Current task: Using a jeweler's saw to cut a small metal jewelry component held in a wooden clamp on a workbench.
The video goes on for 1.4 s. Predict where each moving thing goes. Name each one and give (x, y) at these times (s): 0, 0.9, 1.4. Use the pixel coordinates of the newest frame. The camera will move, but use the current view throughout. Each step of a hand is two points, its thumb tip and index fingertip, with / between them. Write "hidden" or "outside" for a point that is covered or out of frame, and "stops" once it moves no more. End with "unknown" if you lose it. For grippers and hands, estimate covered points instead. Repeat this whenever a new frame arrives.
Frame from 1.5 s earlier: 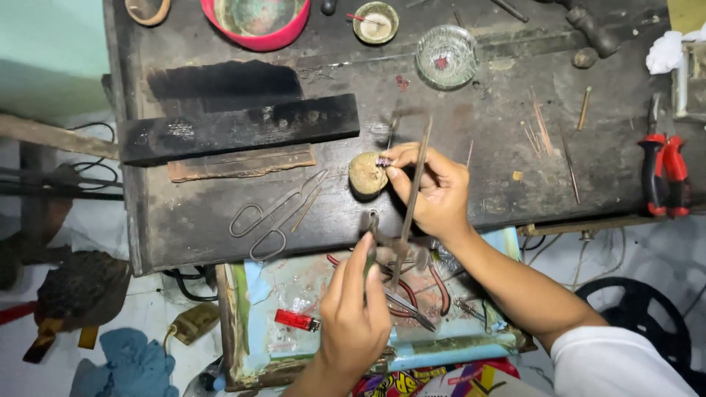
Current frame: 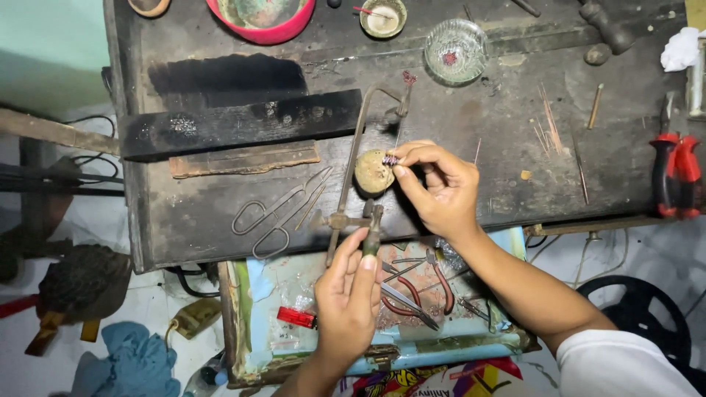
jeweler's saw: (349, 176) (334, 194) (335, 182)
left hand: (370, 261)/(368, 231) (361, 284)/(359, 249) (362, 271)/(363, 236)

